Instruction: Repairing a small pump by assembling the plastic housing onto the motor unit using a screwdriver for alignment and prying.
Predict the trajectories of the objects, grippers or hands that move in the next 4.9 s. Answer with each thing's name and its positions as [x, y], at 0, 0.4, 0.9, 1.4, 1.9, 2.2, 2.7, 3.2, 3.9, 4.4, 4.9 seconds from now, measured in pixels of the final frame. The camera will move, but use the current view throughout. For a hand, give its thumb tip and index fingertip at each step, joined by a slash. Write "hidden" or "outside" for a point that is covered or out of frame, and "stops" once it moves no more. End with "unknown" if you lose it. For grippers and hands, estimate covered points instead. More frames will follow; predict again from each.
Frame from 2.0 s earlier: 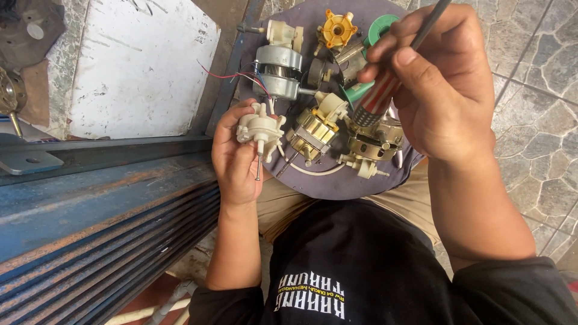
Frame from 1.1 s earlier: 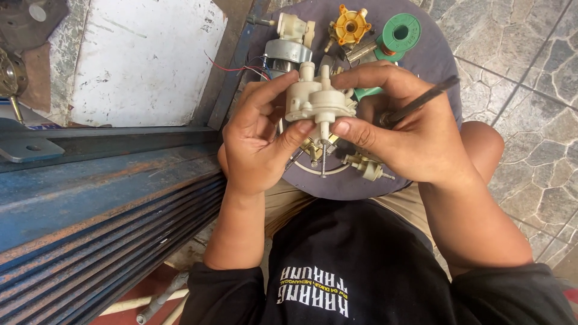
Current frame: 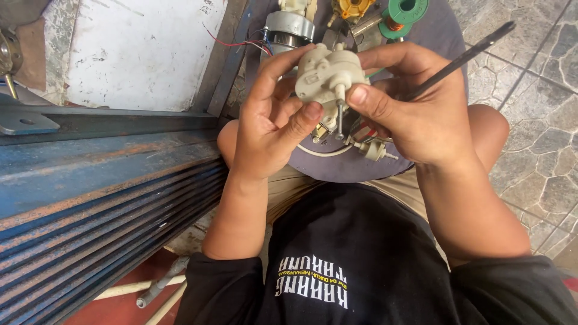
white plastic gear housing: [327, 72] [285, 72] [316, 95] [319, 110] [320, 119] [317, 124] [321, 129] [322, 112] [326, 98] [331, 98] [324, 101]
white plastic housing cover: [330, 79] [283, 75] [314, 104] [320, 126] [323, 135] [321, 141] [323, 143] [325, 129] [327, 102] [331, 94] [323, 92]
screwdriver with red and white striped handle: [417, 92] [445, 75] [402, 114] [403, 128] [396, 134] [393, 140] [392, 142] [398, 141] [396, 136] [397, 134] [400, 132]
left hand: [322, 110]/[310, 52] [284, 94]/[271, 55] [312, 124]/[295, 81] [314, 133]/[301, 104] [316, 139]/[306, 127] [319, 139]/[305, 138] [319, 135]/[307, 144] [312, 135]/[309, 99] [316, 131]/[303, 82] [306, 117]/[307, 79] [298, 110]/[304, 82]
right hand: [355, 98]/[361, 70] [473, 26]/outside [353, 127]/[356, 68] [350, 136]/[354, 106] [343, 149]/[343, 113] [341, 154]/[343, 121] [341, 156]/[344, 129] [344, 154]/[350, 93] [345, 140]/[349, 75] [350, 129]/[355, 67] [358, 126]/[351, 72]

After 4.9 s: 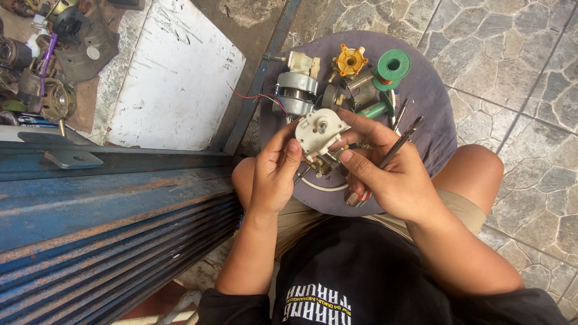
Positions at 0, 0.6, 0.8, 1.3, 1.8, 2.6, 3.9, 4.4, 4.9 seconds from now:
white plastic gear housing: [321, 137] [313, 138] [315, 138] [297, 132] [290, 135] [266, 132] [263, 130] [262, 126] [258, 128]
white plastic housing cover: [319, 130] [311, 126] [314, 126] [299, 115] [278, 119] [268, 128] stops
screwdriver with red and white striped handle: [383, 162] [377, 163] [378, 161] [366, 160] [364, 155] [362, 160] [371, 177] stops
left hand: [299, 145]/[305, 122] [282, 136]/[305, 126] [289, 141]/[305, 124] [277, 135]/[307, 122] [272, 136]/[298, 113] [277, 133]/[265, 109] [271, 131]/[278, 118] [272, 131]/[275, 125] [271, 131]/[274, 125]
right hand: [348, 158]/[341, 115] [345, 161]/[333, 122] [346, 161]/[334, 121] [367, 166]/[368, 121] [375, 137]/[360, 123] [371, 184]/[365, 136] [390, 189]/[372, 175] [385, 199]/[381, 174] [379, 186]/[379, 171]

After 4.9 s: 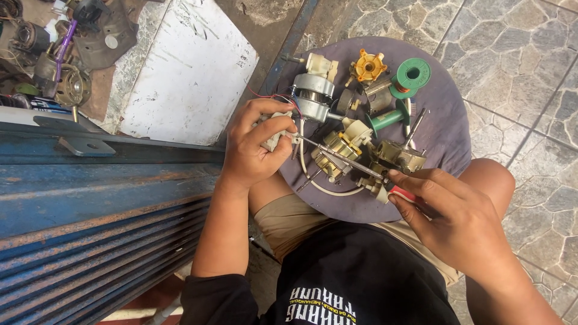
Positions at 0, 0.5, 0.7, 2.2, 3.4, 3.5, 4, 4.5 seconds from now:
white plastic gear housing: [276, 131] [301, 144] [315, 150] [290, 124] [305, 131] [295, 125] [293, 127] [292, 115]
white plastic housing cover: [285, 135] [307, 144] [321, 151] [280, 106] [299, 126] [283, 116] [280, 113] [289, 116]
screwdriver with red and white striped handle: [388, 185] [407, 169] [394, 157] [368, 174] [359, 174] [362, 175] [371, 177] [374, 165]
left hand: [288, 135]/[292, 129] [313, 147]/[306, 118] [329, 155]/[317, 128] [279, 119]/[306, 103] [300, 139]/[304, 114] [284, 126]/[294, 106] [276, 123]/[296, 104] [285, 126]/[285, 109]
right hand: [396, 198]/[396, 182] [385, 190]/[398, 180] [362, 182]/[376, 163] [376, 199]/[379, 166] [371, 197]/[369, 171] [376, 202]/[376, 172] [386, 202]/[387, 173] [386, 194]/[390, 160]

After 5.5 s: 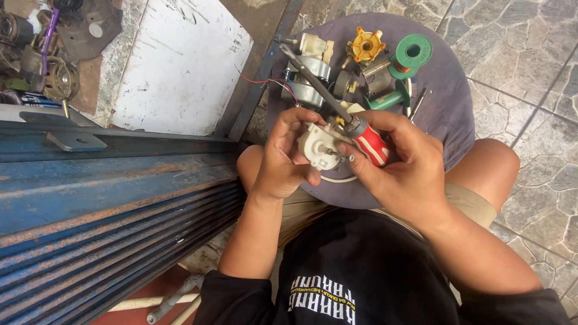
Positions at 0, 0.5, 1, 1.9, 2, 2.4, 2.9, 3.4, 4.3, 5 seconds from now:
white plastic gear housing: [320, 145] [320, 146] [316, 142] [314, 141] [314, 139] [304, 139] [307, 141] [310, 147] [306, 149] [281, 126]
white plastic housing cover: [321, 149] [323, 148] [324, 144] [328, 142] [328, 142] [312, 144] [323, 144] [324, 149] [338, 111] hidden
screwdriver with red and white striped handle: [355, 125] [362, 118] [360, 120] [366, 116] [367, 119] [371, 106] [373, 105] [358, 113] [380, 88] [367, 162]
left hand: [320, 184]/[311, 118] [302, 168]/[321, 120] [313, 181]/[311, 121] [322, 165]/[311, 121] [318, 161]/[312, 120] [307, 160]/[295, 122] [311, 161]/[298, 117] [310, 164]/[304, 131] [296, 161]/[309, 119] [261, 125]/[281, 88]
right hand: [347, 152]/[360, 122] [350, 152]/[366, 116] [330, 176]/[362, 106] [337, 169]/[364, 103] [335, 168]/[365, 106] [344, 151]/[368, 104] [349, 152]/[362, 107] [342, 152]/[342, 132] [353, 122]/[369, 97] [395, 191]/[391, 158]

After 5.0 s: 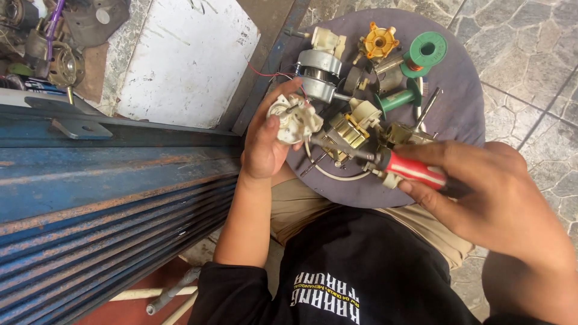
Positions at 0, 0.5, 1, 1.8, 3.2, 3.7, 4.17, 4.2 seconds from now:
white plastic gear housing: [294, 120] [303, 129] [307, 136] [309, 134] [285, 121] [331, 141] [339, 146] [339, 146]
screwdriver with red and white striped handle: [383, 160] [372, 166] [368, 171] [365, 163] [381, 170] [387, 141] [384, 144] [383, 146]
left hand: [276, 118]/[296, 81] [287, 114]/[316, 100] [294, 126]/[318, 115] [305, 131]/[323, 118] [266, 104]/[292, 94] [312, 123]/[340, 108] [327, 130]/[350, 118] [328, 130]/[350, 119]
right hand: [410, 191]/[408, 157] [397, 191]/[390, 160] [390, 191]/[384, 171] [381, 167]/[396, 180] [402, 184]/[405, 166] [352, 161]/[375, 141] [358, 156]/[373, 145] [358, 157]/[372, 146]

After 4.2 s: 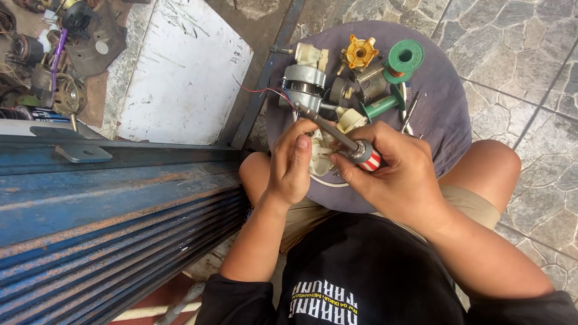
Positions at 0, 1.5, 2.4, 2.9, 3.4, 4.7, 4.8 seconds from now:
white plastic gear housing: [320, 153] [306, 142] [307, 145] [309, 145] [304, 147] [304, 135] [305, 135]
white plastic housing cover: hidden [354, 120] [318, 146] [317, 147] [307, 152] [303, 139] [303, 138]
screwdriver with red and white striped handle: [360, 151] [418, 107] [363, 135] [361, 138] [348, 147] [348, 143] [350, 143]
left hand: [307, 138]/[330, 127] [293, 157]/[306, 112] [318, 177]/[304, 116] [311, 175]/[306, 117] [311, 165]/[300, 128] [303, 153]/[299, 111] [305, 153]/[292, 105]
right hand: [338, 163]/[349, 151] [376, 131]/[393, 116] [340, 151]/[348, 138] [338, 153]/[345, 139] [330, 156]/[342, 148] [327, 154]/[335, 143] [328, 154]/[336, 142]

